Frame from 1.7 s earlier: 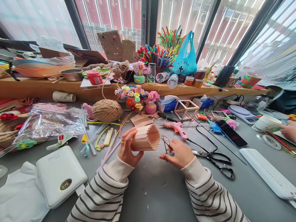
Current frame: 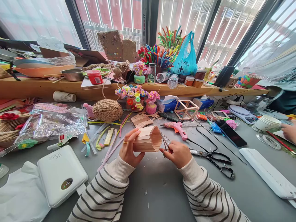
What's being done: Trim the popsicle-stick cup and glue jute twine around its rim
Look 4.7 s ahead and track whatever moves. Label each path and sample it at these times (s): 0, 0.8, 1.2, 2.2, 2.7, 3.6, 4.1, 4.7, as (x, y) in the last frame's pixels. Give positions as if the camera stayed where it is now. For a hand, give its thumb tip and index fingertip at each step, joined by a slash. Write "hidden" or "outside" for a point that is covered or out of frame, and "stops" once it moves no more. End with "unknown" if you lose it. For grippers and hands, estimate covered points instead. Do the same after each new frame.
popsicle-stick cup: (148, 139) (148, 139) (148, 139) (149, 140) (148, 140) (148, 140) (148, 139) (142, 135)
small metal scissors: (165, 144) (166, 144) (167, 143) (166, 144) (166, 143) (166, 143) (170, 139) (171, 141)
right hand: (160, 148)/(170, 154) (160, 150)/(171, 154) (163, 146)/(170, 151) (158, 151)/(170, 151) (161, 147)/(170, 151) (161, 148)/(170, 151) (165, 144)/(171, 152) (164, 143)/(172, 152)

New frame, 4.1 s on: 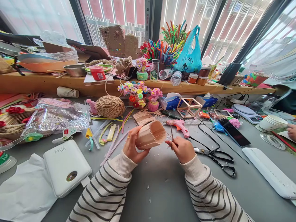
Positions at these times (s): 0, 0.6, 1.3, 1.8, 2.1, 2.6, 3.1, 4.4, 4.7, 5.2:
popsicle-stick cup: (150, 135) (145, 132) (151, 135) (146, 136) (149, 139) (139, 135) (139, 137) stops
small metal scissors: (172, 136) (173, 138) (174, 128) (168, 130) (173, 129) (163, 138) (161, 143) (160, 143) (161, 146) (160, 142)
left hand: (148, 147)/(142, 127) (144, 143)/(140, 129) (151, 147)/(143, 128) (127, 130)/(145, 127) (134, 131)/(148, 134) (125, 130)/(133, 125) (126, 135)/(130, 127) (126, 137)/(128, 127) (129, 139)/(131, 128) (125, 139)/(128, 127)
right hand: (167, 141)/(172, 149) (166, 140)/(174, 149) (166, 127)/(166, 133) (161, 130)/(159, 132) (163, 129)/(162, 130) (154, 148)/(163, 152) (151, 156)/(162, 153) (155, 150)/(164, 156) (152, 154)/(165, 157) (156, 148)/(164, 156)

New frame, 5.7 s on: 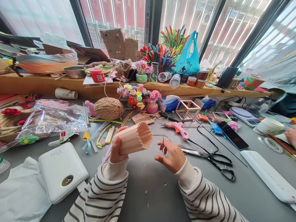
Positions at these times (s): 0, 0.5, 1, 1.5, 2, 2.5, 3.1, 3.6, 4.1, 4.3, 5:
popsicle-stick cup: (134, 138) (143, 145) (145, 143) (145, 144) (138, 139) (139, 142) (140, 142) stops
small metal scissors: (163, 145) (172, 140) (174, 139) (174, 140) (169, 142) (162, 146) (163, 143) (163, 147) stops
left hand: (117, 136)/(126, 129) (134, 143)/(137, 131) (135, 143)/(138, 133) (133, 144)/(138, 133) (125, 139)/(131, 130) (126, 144)/(132, 132) (128, 144)/(133, 132) (129, 142)/(134, 130) (132, 144)/(135, 131) stops
right hand: (153, 156)/(157, 149) (159, 144)/(158, 146) (161, 142)/(160, 144) (162, 144)/(161, 144) (159, 146)/(161, 153) (152, 157)/(164, 156) (159, 147)/(168, 156) (153, 154)/(162, 153) (159, 151)/(168, 156) (158, 149)/(168, 156) (156, 151)/(168, 156)

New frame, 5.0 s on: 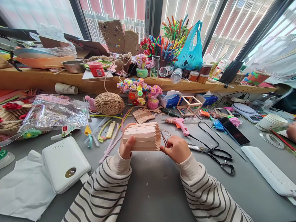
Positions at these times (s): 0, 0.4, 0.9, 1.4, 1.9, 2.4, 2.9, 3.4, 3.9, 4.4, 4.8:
right hand: (156, 146)/(168, 150) (158, 143)/(169, 151) (159, 142)/(168, 151) (161, 140)/(169, 151) (160, 143)/(168, 151) (162, 140)/(168, 151) (157, 144)/(167, 148) (163, 143)/(167, 147) (161, 145)/(166, 151) (164, 143)/(169, 150) (165, 139)/(171, 150)

